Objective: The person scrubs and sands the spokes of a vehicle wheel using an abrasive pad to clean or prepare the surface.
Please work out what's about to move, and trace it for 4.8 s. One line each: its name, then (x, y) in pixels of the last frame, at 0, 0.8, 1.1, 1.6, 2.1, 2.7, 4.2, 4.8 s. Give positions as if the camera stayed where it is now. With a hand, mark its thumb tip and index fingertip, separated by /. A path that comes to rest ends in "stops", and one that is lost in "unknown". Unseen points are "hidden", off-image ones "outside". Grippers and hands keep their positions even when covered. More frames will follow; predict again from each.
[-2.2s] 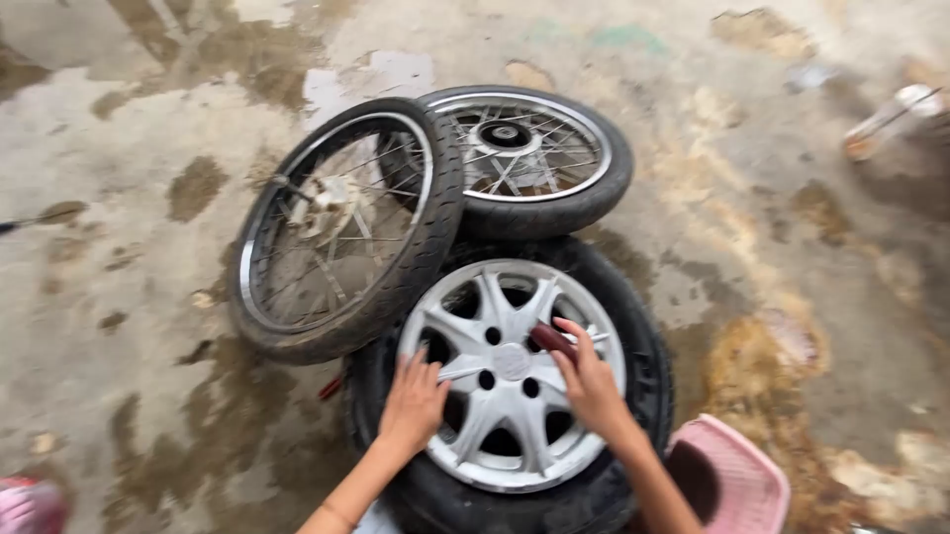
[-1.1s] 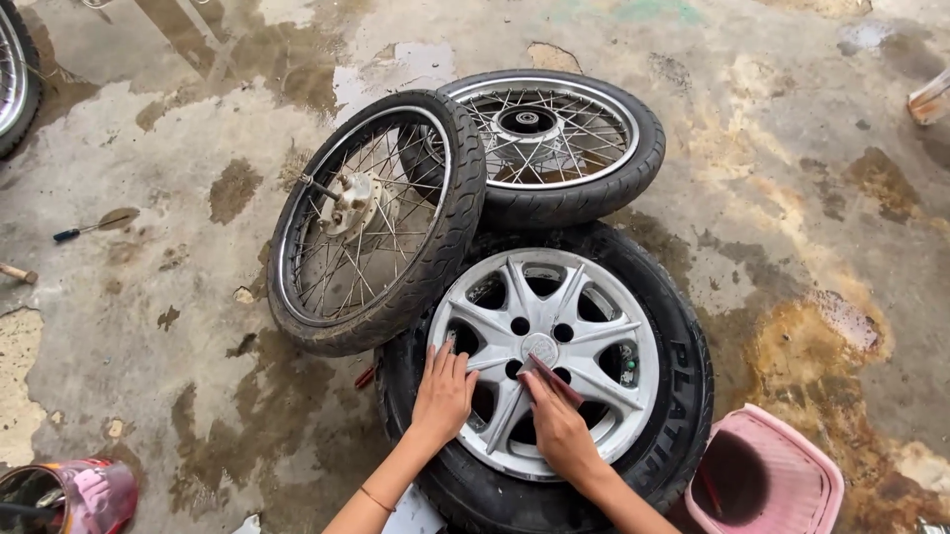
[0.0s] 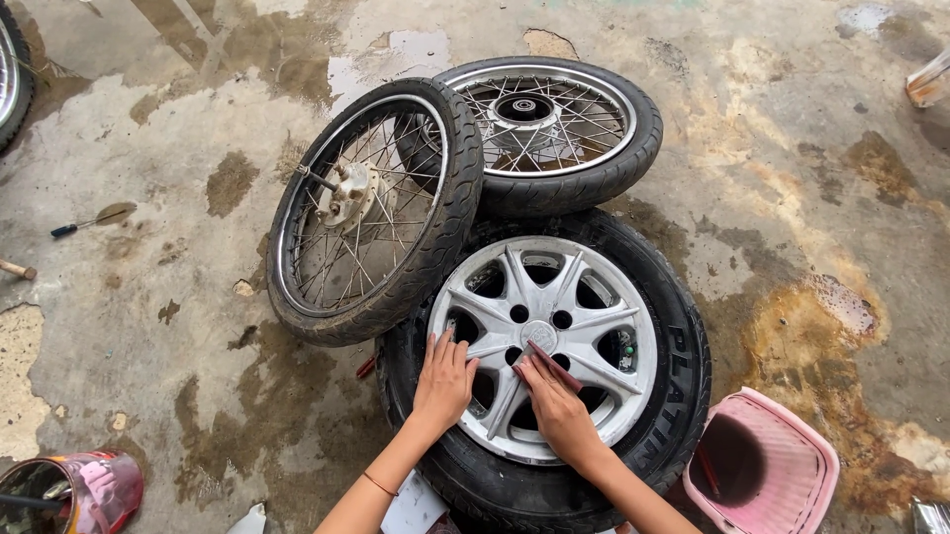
folded maroon sandpaper: (552, 368) (556, 365) (554, 367) (553, 368) (548, 329) (533, 337) (535, 277) (521, 252)
right hand: (531, 391)/(523, 363) (538, 389)/(526, 360) (536, 391)/(524, 363) (535, 390)/(522, 363) (548, 343)/(542, 316) (526, 358)/(534, 310) (532, 288)/(555, 250) (513, 277)/(493, 237)

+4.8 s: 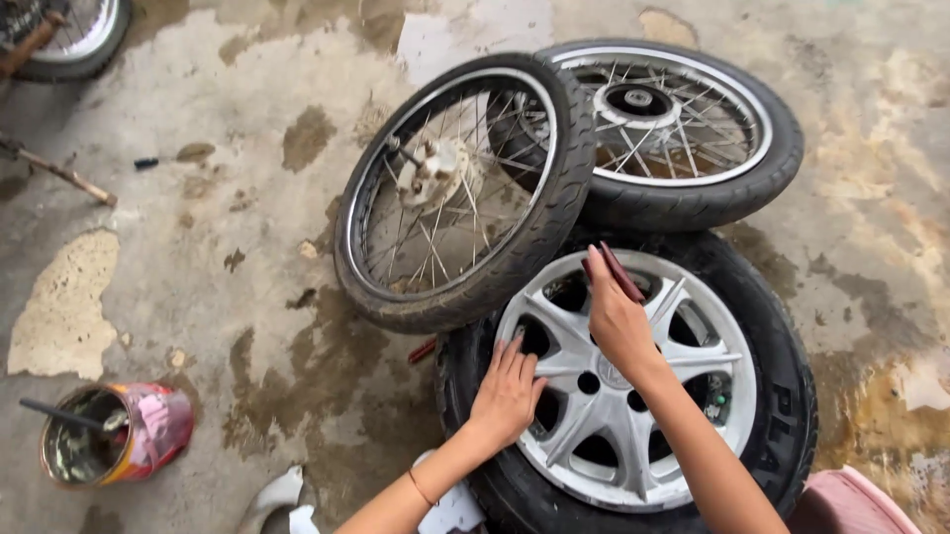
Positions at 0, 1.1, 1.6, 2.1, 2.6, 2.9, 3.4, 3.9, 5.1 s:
folded maroon sandpaper: (619, 273) (806, 511) (909, 497) (745, 375) (642, 311) (621, 272) (624, 300) (623, 309) hidden
right hand: (603, 298)/(591, 251) outside/(834, 511) (936, 505)/outside (747, 390)/(778, 364) (633, 326)/(648, 302) (617, 287)/(621, 267) (579, 318)/(593, 287) (575, 326)/(597, 293) (545, 301)/(554, 277)

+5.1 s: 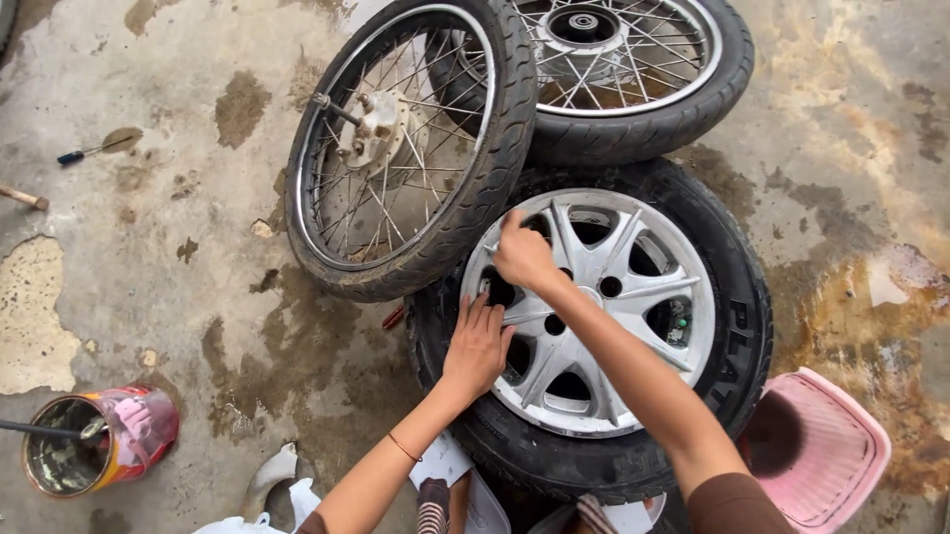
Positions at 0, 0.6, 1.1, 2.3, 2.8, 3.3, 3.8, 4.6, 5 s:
folded maroon sandpaper: hidden (787, 300) (771, 413) (594, 292) (609, 262) (574, 215) (601, 263) (585, 263) (534, 249)
right hand: (504, 250)/(511, 225) (776, 315)/(806, 289) (772, 432)/(787, 427) (533, 320)/(568, 274) (599, 285)/(615, 243) (569, 226)/(579, 204) (567, 293)/(579, 258) (562, 286)/(560, 255) (522, 275)/(507, 236)

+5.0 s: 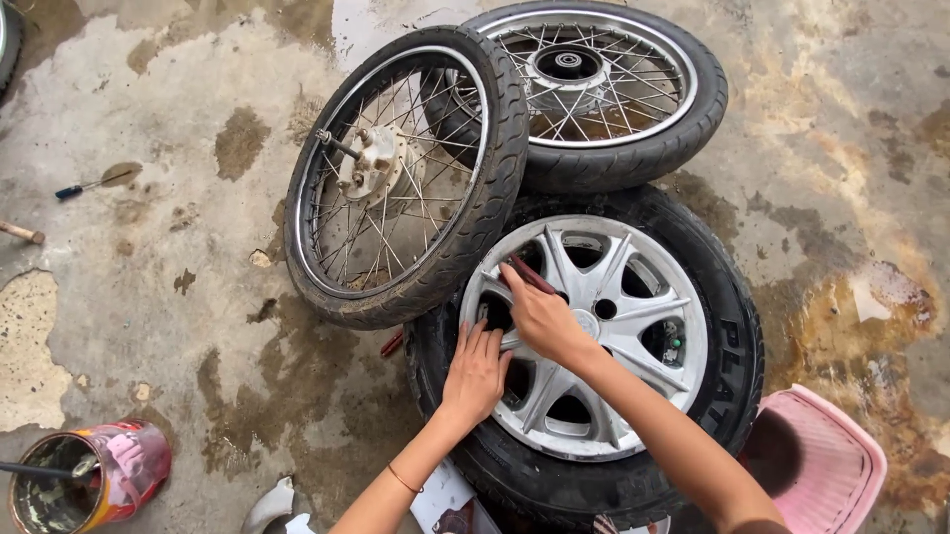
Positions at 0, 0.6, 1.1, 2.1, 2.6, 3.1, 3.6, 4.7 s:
folded maroon sandpaper: (531, 276) (821, 444) (771, 434) (624, 375) (616, 384) (620, 389) (621, 388) (640, 397)
right hand: (520, 302)/(505, 264) (843, 443)/(867, 443) (765, 445)/(790, 450) (627, 379)/(648, 346) (626, 381)/(636, 352) (630, 382)/(638, 357) (633, 382)/(638, 357) (653, 387)/(658, 362)

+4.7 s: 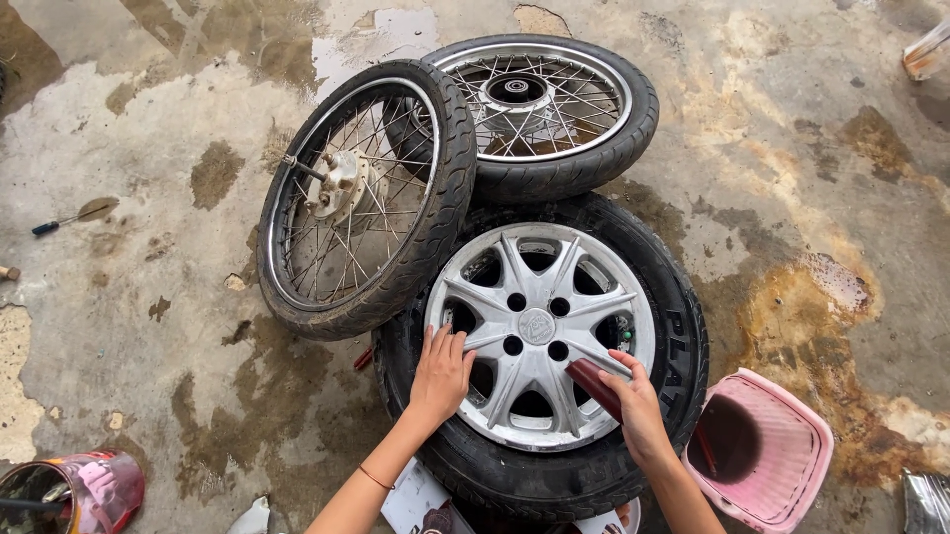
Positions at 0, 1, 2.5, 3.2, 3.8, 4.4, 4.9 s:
folded maroon sandpaper: (592, 386) (604, 372) (585, 376) (594, 362) (598, 362) (618, 352) (607, 351)
right hand: (602, 375)/(608, 353) (616, 364)/(622, 348) (593, 388)/(587, 382) (548, 404)/(564, 354) (552, 401)/(570, 350) (573, 378)/(599, 334) (596, 368)/(605, 336)

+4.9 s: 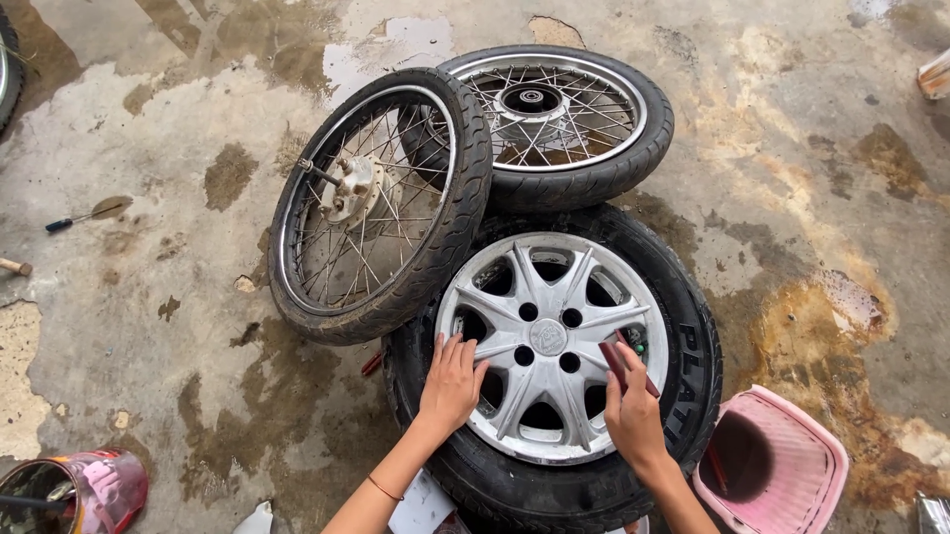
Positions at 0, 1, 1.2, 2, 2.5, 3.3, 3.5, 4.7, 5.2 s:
folded maroon sandpaper: (620, 363) (607, 285) (577, 317) (575, 341) (601, 289) (576, 317) (719, 342) (591, 311) (589, 321)
left hand: (489, 363)/(476, 342) (491, 364)/(475, 341) (505, 379)/(468, 323) (525, 401)/(490, 339) (515, 402)/(481, 340) (515, 389)/(485, 340) stops
right hand: (609, 380)/(619, 348) (564, 305)/(592, 258) (532, 352)/(548, 301) (529, 380)/(547, 324) (549, 324)/(577, 274) (543, 333)/(564, 275) (701, 343)/(748, 321) (523, 332)/(576, 284) (553, 340)/(567, 296)

